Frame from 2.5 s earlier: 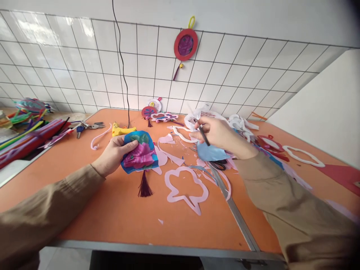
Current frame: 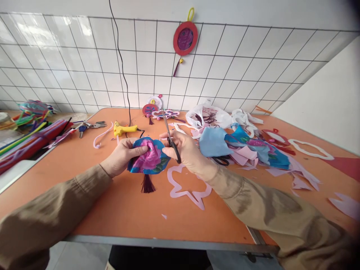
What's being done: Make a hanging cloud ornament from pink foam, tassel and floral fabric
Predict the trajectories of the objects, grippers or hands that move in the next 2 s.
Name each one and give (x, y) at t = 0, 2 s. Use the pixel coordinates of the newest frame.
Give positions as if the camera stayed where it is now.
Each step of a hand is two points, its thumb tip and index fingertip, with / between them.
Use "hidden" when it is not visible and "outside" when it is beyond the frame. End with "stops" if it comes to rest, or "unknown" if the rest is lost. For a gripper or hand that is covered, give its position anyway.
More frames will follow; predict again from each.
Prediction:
black-handled scissors: (170, 140) (178, 131)
blue and pink floral fabric piece: (149, 156) (157, 152)
left hand: (152, 147)/(149, 151) (145, 147)/(156, 148)
right hand: (161, 151)/(161, 140) (162, 143)/(167, 134)

